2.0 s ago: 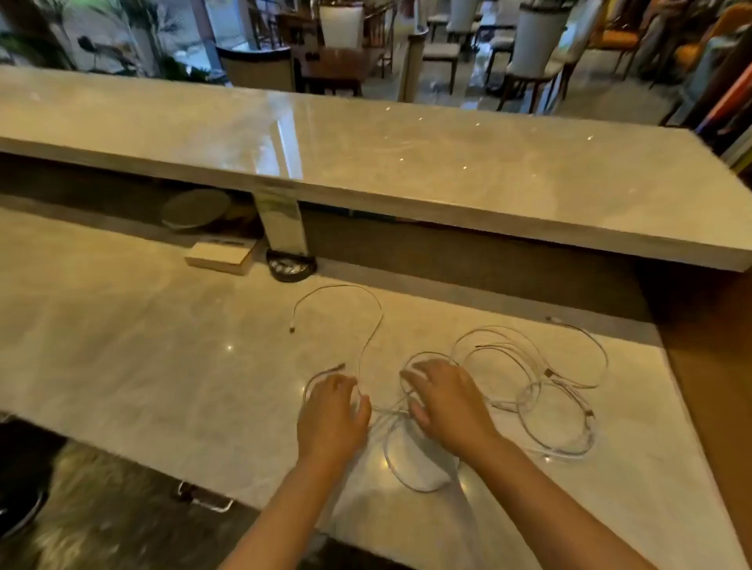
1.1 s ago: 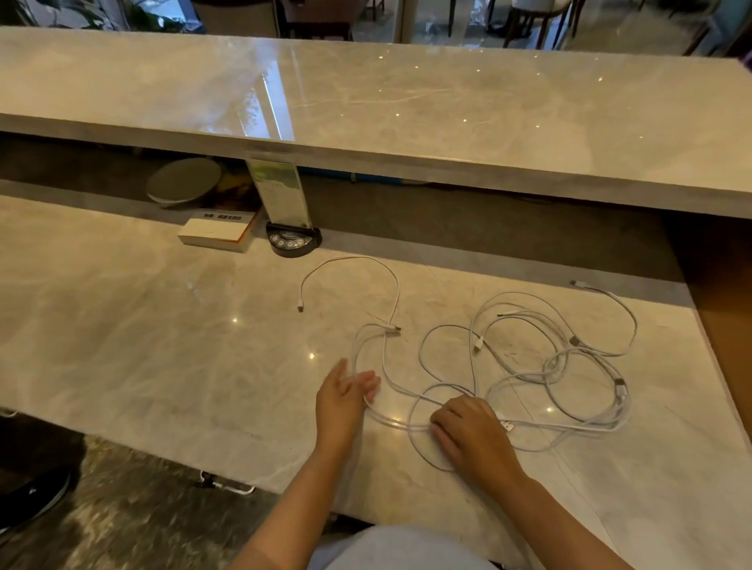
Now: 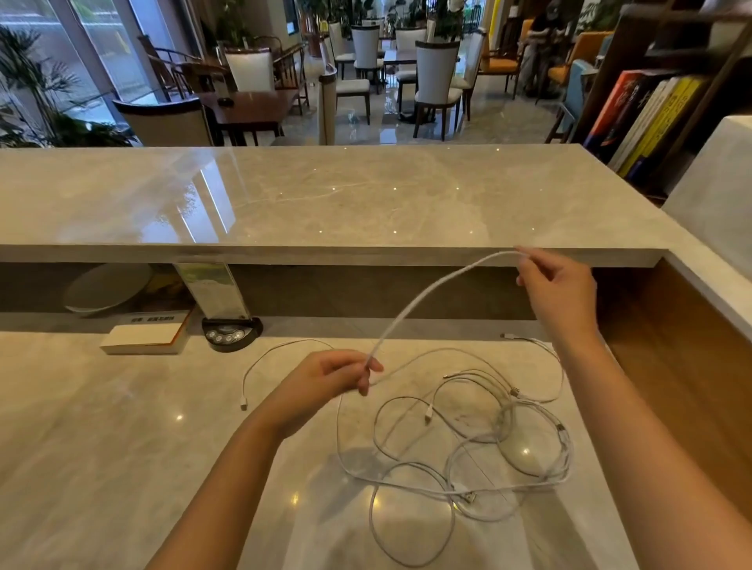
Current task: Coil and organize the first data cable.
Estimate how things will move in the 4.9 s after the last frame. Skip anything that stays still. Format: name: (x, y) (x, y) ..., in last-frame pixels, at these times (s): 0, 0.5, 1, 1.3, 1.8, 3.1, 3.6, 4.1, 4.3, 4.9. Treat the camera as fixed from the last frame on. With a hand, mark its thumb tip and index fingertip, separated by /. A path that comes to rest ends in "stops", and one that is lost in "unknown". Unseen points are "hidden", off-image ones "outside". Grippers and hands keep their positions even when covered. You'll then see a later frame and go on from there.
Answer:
light gray data cable: (452, 276) (425, 383) (448, 361) (448, 370) (457, 371) (445, 332) (387, 348) (412, 346) (429, 353) (401, 364)
left hand: (362, 364)/(382, 370) (411, 341)/(424, 343) (416, 352)/(436, 361) (414, 351)/(439, 361) (419, 347)/(442, 348) (418, 332)/(439, 325) (363, 295)/(379, 301) (370, 316)/(389, 323) (389, 338)/(408, 347) (394, 346)/(414, 348)
right hand: (526, 258)/(517, 242) (448, 383)/(430, 381) (440, 339)/(444, 279) (451, 342)/(438, 327) (465, 344)/(461, 322) (482, 316)/(461, 310) (451, 416)/(442, 436) (514, 321)/(509, 333) (489, 290)/(486, 300) (408, 367)/(390, 348)

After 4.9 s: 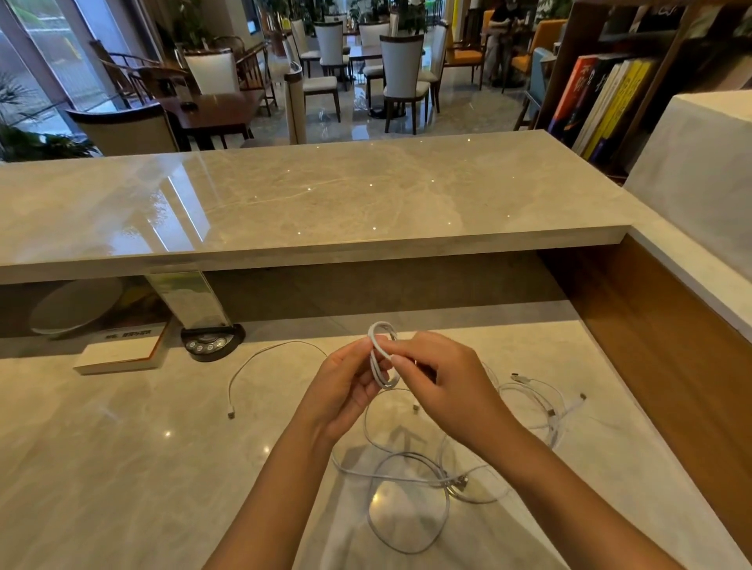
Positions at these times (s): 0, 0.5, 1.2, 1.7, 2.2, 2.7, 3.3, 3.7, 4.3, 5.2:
light gray data cable: (383, 356) (376, 342) (401, 375) (396, 358) (382, 341) (389, 338) (426, 359) (423, 358) (435, 346) (460, 386)
left hand: (376, 339)/(395, 339) (350, 327)/(365, 322) (385, 353)/(398, 357) (386, 345)/(404, 338) (362, 333)/(376, 325) (365, 335)/(377, 325) (400, 353)/(414, 344) (400, 352)/(412, 345) (411, 348)/(430, 343) (424, 359)/(450, 364)
right hand: (391, 358)/(371, 341) (421, 389)/(414, 388) (439, 311)/(459, 318) (400, 349)/(383, 332) (398, 386)/(384, 355) (467, 382)/(455, 390) (452, 370)/(436, 364) (435, 364)/(431, 340) (431, 372)/(424, 365) (471, 351)/(458, 352)

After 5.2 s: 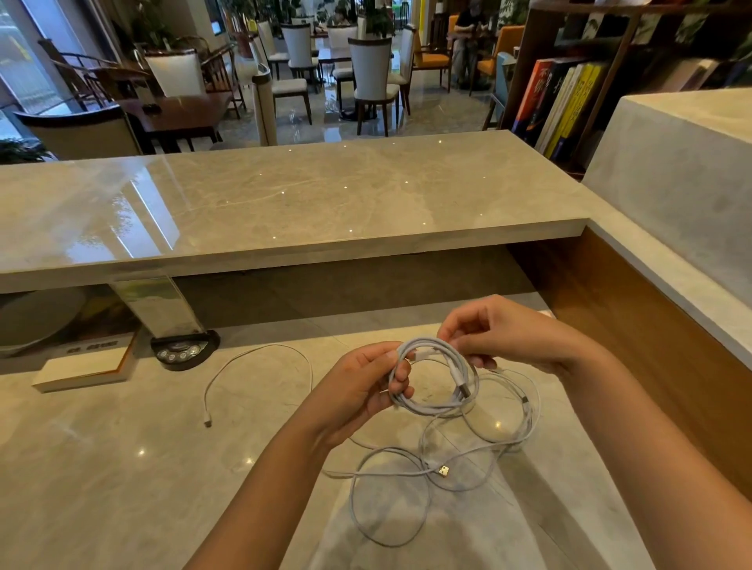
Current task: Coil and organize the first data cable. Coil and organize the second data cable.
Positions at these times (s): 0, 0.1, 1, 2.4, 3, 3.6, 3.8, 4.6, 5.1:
light gray data cable: (434, 376) (429, 374) (422, 383) (279, 505) (239, 560) (268, 555) (278, 553) stops
white data cable: (334, 474) (334, 474) (334, 474) (334, 474) (334, 474) (334, 474) (334, 474) (383, 331) (454, 352)
left hand: (399, 352)/(425, 356) (396, 353)/(420, 355) (403, 360)/(421, 366) (258, 499)/(260, 479) (248, 567)/(238, 526) (292, 517)/(288, 484) (369, 489)/(365, 459) (340, 331)/(344, 326) (382, 348)/(380, 309)
right hand: (444, 342)/(431, 344) (432, 337)/(418, 327) (417, 360)/(417, 345) (309, 481)/(309, 473) (283, 542)/(273, 518) (344, 506)/(336, 479) (415, 463)/(409, 447) (471, 402)/(465, 399) (451, 350)/(438, 353)

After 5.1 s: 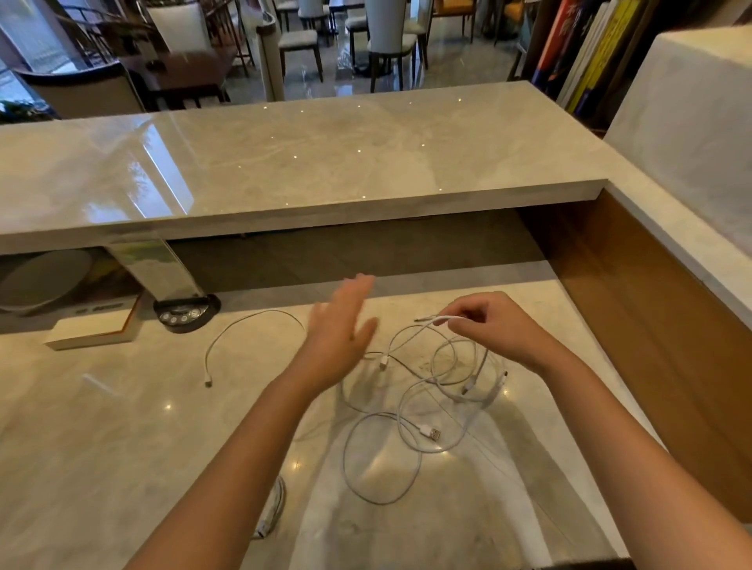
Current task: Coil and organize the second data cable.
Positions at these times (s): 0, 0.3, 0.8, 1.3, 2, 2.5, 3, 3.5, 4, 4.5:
white data cable: (435, 320) (404, 294) (371, 282) (369, 299) (398, 329) (400, 347) (398, 337) (402, 328) (372, 278) (306, 254)
left hand: (373, 315)/(373, 275) (399, 310)/(422, 315) (350, 321)/(363, 335) (392, 308)/(411, 314) (403, 315)/(419, 325) (403, 323)/(423, 313) (398, 315)/(415, 311) (403, 321)/(417, 327) (377, 266)/(392, 268) (295, 224)/(306, 224)
right hand: (443, 318)/(429, 321) (436, 287)/(425, 286) (512, 263)/(500, 261) (417, 333)/(404, 329) (433, 315)/(417, 257) (431, 318)/(423, 336) (429, 311)/(432, 309) (441, 294)/(440, 285) (393, 327)/(365, 323) (421, 345)/(412, 359)

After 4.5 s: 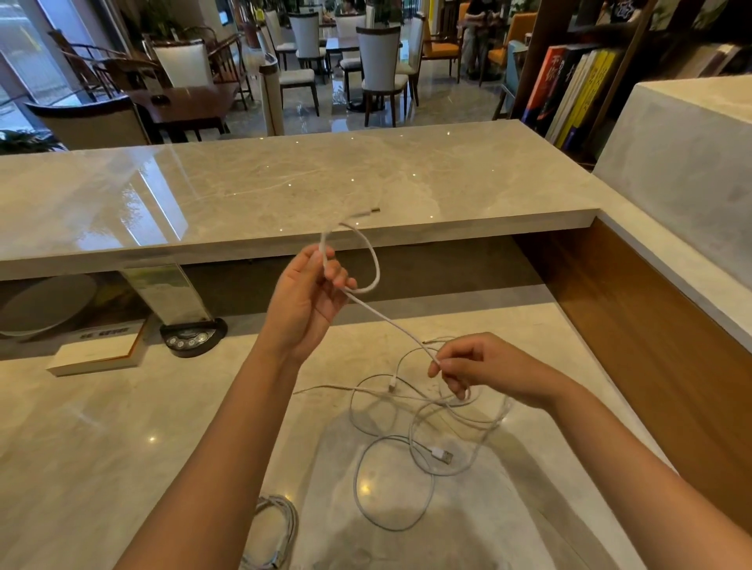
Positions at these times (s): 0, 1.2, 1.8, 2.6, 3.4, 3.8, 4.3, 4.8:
white data cable: (355, 276) (372, 318) (351, 301) (387, 346) (375, 313) (383, 327) (391, 335) (402, 341)
left hand: (321, 249)/(331, 249) (365, 302)/(383, 301) (323, 283)/(331, 281) (368, 327)/(379, 336) (351, 304)/(369, 298) (359, 320)/(373, 314) (376, 325)/(376, 323) (384, 333)/(390, 329)
right hand: (437, 365)/(430, 379) (384, 325)/(368, 311) (421, 362)/(412, 379) (423, 262)/(425, 267) (399, 370)/(402, 367) (447, 348)/(447, 343) (432, 379)/(423, 372) (418, 366)/(423, 329)

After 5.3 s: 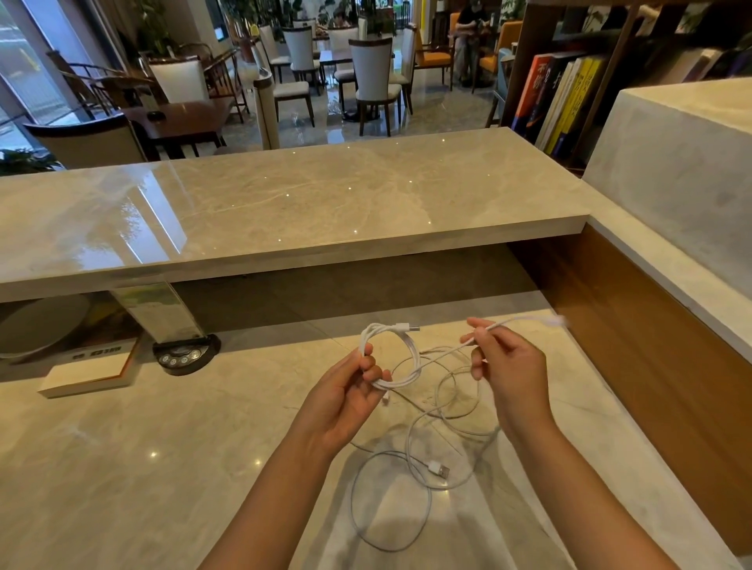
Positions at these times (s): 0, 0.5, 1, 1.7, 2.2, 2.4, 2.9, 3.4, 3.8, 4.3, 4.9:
white data cable: (394, 355) (410, 363) (415, 378) (420, 372) (414, 381) (406, 387) (408, 392) (412, 386) (409, 388) (391, 384) (298, 482)
left hand: (371, 352)/(379, 347) (381, 351)/(393, 352) (393, 362)/(406, 363) (388, 360)/(409, 354) (393, 361)/(409, 351) (387, 363)/(398, 358) (386, 369)/(396, 359) (391, 367)/(386, 364) (362, 364)/(367, 368) (370, 394)/(379, 381) (265, 488)/(276, 465)
right hand: (476, 331)/(465, 325) (451, 355)/(434, 354) (417, 381)/(396, 328) (446, 319)/(433, 315) (448, 357)/(428, 352) (442, 368)/(418, 375) (428, 364)/(408, 381) (426, 352)/(398, 367) (415, 371)/(402, 353) (405, 370)/(406, 375) (306, 447)/(318, 458)

